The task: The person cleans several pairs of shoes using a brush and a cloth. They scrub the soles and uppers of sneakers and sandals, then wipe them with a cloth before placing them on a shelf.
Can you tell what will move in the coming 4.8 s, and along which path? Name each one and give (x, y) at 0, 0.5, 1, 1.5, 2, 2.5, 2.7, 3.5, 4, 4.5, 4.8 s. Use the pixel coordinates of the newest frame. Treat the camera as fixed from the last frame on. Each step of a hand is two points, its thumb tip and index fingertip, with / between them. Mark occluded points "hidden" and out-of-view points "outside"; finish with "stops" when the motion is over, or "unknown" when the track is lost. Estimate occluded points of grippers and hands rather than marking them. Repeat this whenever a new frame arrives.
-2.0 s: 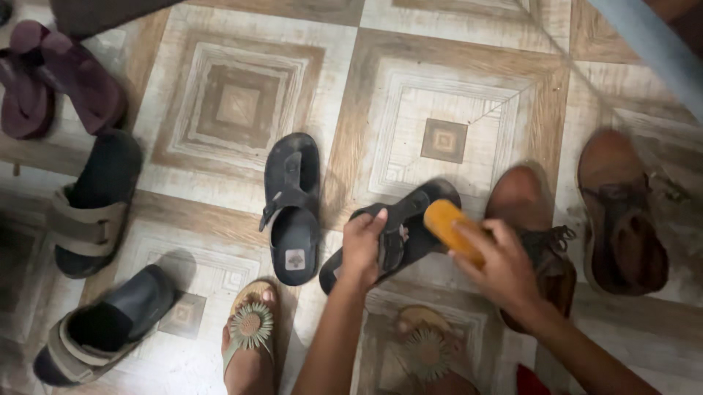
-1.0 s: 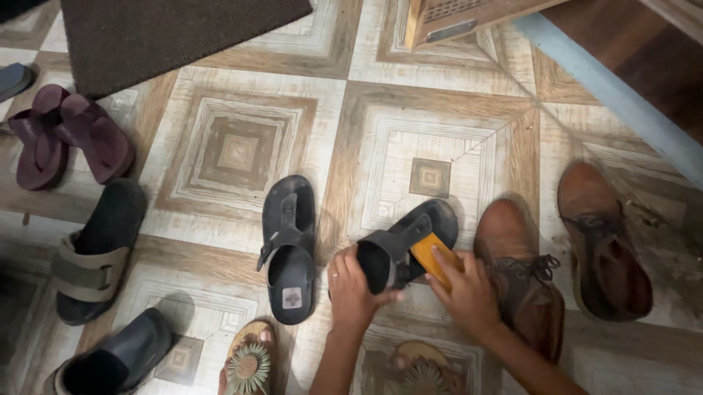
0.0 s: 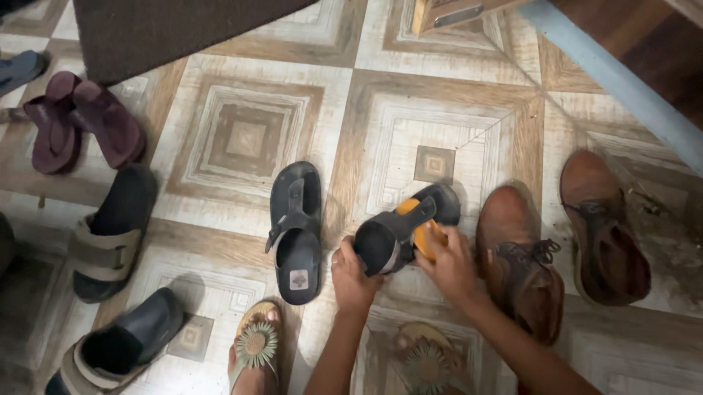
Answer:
orange wooden shoe brush: (424, 233) (431, 248) (456, 199) (446, 205) (448, 215) (446, 224) (451, 204) (460, 174) (449, 193) (445, 198) (457, 190)
black buckled thong sandal: (398, 233) (400, 231) (405, 233) (403, 235) (402, 235) (397, 234) (397, 235) (402, 236) (396, 235) (395, 236) (396, 210)
left hand: (385, 278)/(352, 237) (390, 282)/(350, 234) (392, 289)/(351, 237) (390, 288)/(352, 239) (390, 287)/(354, 241) (391, 286)/(353, 242) (392, 288)/(355, 242) (391, 289)/(354, 245) (390, 286)/(352, 244) (393, 284)/(352, 244) (424, 271)/(358, 242)
right hand: (421, 260)/(429, 227) (426, 274)/(434, 242) (441, 220)/(465, 193) (428, 234)/(451, 201) (434, 247)/(450, 212) (432, 252)/(445, 216) (439, 233)/(453, 200) (457, 205)/(460, 171) (444, 220)/(451, 183) (451, 221)/(449, 186) (453, 218)/(464, 182)

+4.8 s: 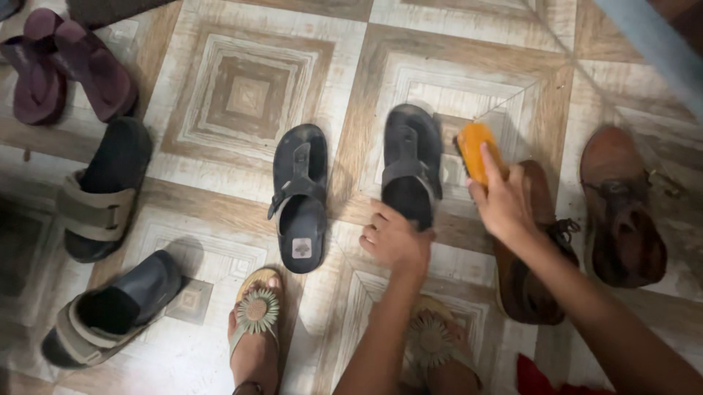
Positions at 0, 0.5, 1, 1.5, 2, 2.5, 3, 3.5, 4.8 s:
orange wooden shoe brush: (479, 153) (469, 201) (465, 198) (464, 200) (461, 202) (462, 207) (450, 200) (450, 211) (464, 194)
black buckled thong sandal: (411, 171) (421, 159) (428, 161) (430, 166) (427, 168) (425, 181) (421, 185) (417, 189) (424, 179)
left hand: (434, 236)/(367, 202) (368, 181)/(361, 151) (387, 132)/(404, 100) (388, 163)/(424, 116) (383, 168)/(428, 113) (380, 186)/(413, 121) (381, 199)/(406, 133) (379, 199)/(409, 137) (383, 196)/(406, 139)
right hand: (471, 183)/(488, 145) (469, 229)/(477, 197) (462, 227)/(464, 201) (464, 232)/(462, 203) (460, 239)/(457, 203) (457, 239)/(460, 208) (452, 234)/(440, 205) (454, 239)/(440, 214) (466, 224)/(461, 201)

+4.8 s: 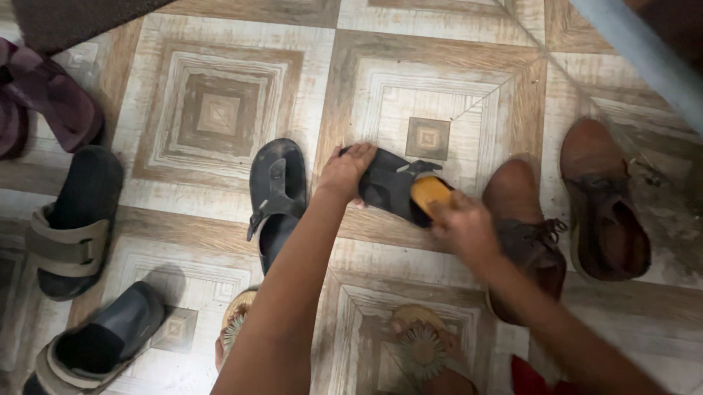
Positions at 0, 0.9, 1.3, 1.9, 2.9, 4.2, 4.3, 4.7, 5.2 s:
orange wooden shoe brush: (434, 199) (471, 229) (467, 222) (425, 199) (413, 160) (458, 226) (458, 218) (440, 255) (282, 284)
left hand: (356, 206)/(375, 147) (351, 209)/(370, 146) (352, 209)/(367, 146) (354, 209)/(369, 146) (360, 209)/(361, 127) (352, 201)/(369, 129) (341, 181)/(365, 129) (155, 187)/(192, 179) (214, 269)/(203, 253)
right hand: (438, 228)/(431, 206) (456, 260)/(469, 218) (449, 249)/(470, 206) (425, 225)/(443, 191) (427, 192)/(425, 153) (486, 258)/(458, 215) (485, 252)/(460, 202) (463, 292)/(435, 234) (287, 317)/(288, 284)

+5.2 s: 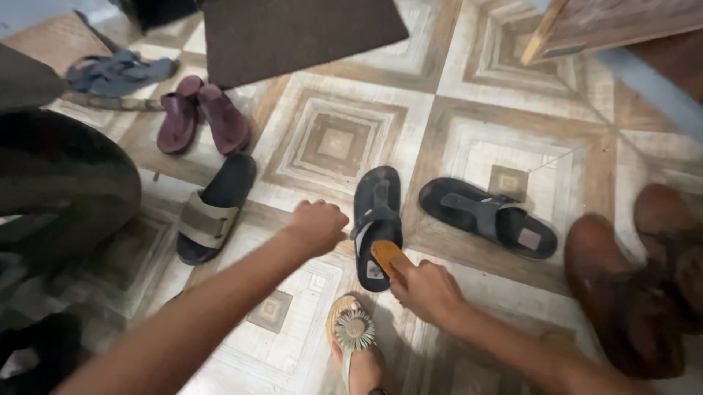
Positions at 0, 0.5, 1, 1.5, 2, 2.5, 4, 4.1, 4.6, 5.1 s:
orange wooden shoe brush: (392, 261) (392, 232) (388, 235) (444, 222) (433, 219) (405, 209) (372, 200) (401, 186) (416, 184) (388, 221)
black buckled thong sandal: (378, 225) (386, 211) (389, 210) (395, 209) (385, 220) (374, 215) (364, 224) (362, 216) (361, 217) (357, 220)
left hand: (347, 240)/(338, 229) (371, 230)/(370, 228) (367, 225)/(369, 220) (381, 219)/(393, 227) (353, 221)/(376, 216) (333, 211)/(373, 195) (385, 245)/(386, 219) (380, 241)/(377, 206) (370, 221)/(364, 215) (347, 233)/(344, 229)
right hand: (394, 285)/(395, 263) (376, 259)/(389, 226) (378, 270)/(388, 236) (443, 242)/(444, 210) (427, 246)/(434, 218) (420, 226)/(415, 195) (393, 220)/(374, 191) (412, 209)/(399, 180) (422, 208)/(418, 181) (399, 237)/(400, 210)

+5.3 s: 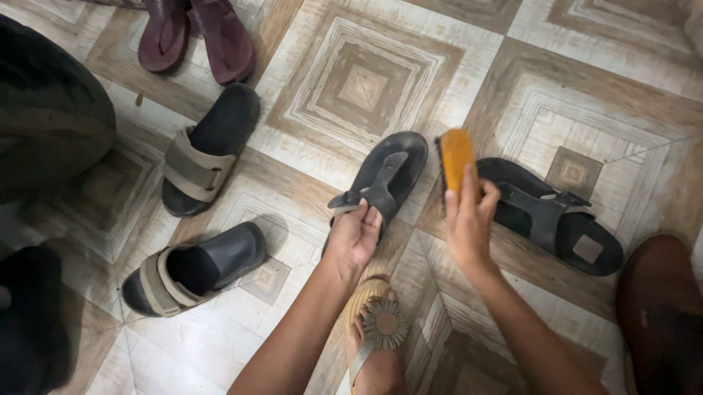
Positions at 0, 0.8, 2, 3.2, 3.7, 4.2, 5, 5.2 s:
orange wooden shoe brush: (456, 167) (444, 164) (416, 188) (404, 194) (400, 199) (441, 167) (443, 165) (460, 159)
black buckled thong sandal: (378, 193) (370, 202) (369, 198) (375, 199) (376, 196) (372, 196) (372, 208) (374, 208)
left hand: (365, 203)/(359, 194) (365, 210)/(352, 195) (353, 191)/(379, 192) (348, 186)/(379, 185) (344, 186)/(370, 186) (341, 187)/(369, 184) (377, 214)/(365, 199) (377, 216)/(363, 197)
right hand: (442, 199)/(457, 167) (443, 195)/(442, 162) (428, 218)/(429, 184) (418, 220)/(417, 187) (415, 229)/(423, 193) (427, 194)/(439, 170) (440, 194)/(444, 165) (447, 190)/(446, 162)

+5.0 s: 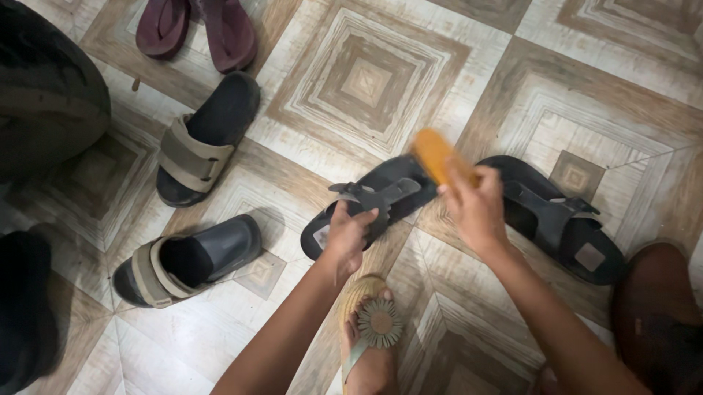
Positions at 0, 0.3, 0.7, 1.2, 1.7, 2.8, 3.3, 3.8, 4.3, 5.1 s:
orange wooden shoe brush: (443, 160) (460, 154) (440, 167) (412, 199) (443, 229) (480, 241) (530, 201) (544, 204) (508, 165) (551, 158)
black buckled thong sandal: (549, 218) (549, 218) (549, 218) (549, 218) (549, 218) (549, 218) (512, 205) (475, 233) stops
black buckled thong sandal: (371, 204) (373, 204) (373, 203) (351, 164) (367, 165) (373, 159) (404, 187) (418, 193) (408, 195) (410, 191)
left hand: (377, 210)/(365, 195) (377, 212)/(362, 193) (379, 210)/(359, 192) (346, 165)/(348, 157) (373, 170)/(379, 167) (366, 184)/(344, 166) (389, 202)/(374, 186) (463, 247)/(443, 235) (440, 235)/(432, 235) (446, 236)/(433, 235)
right hand: (440, 189)/(444, 160) (446, 186)/(446, 157) (445, 192)/(449, 162) (416, 228)/(422, 197) (451, 259)/(453, 230) (495, 274)/(496, 234) (538, 233)/(520, 209) (537, 233)/(550, 209) (517, 198)/(541, 152) (535, 187)/(571, 162)

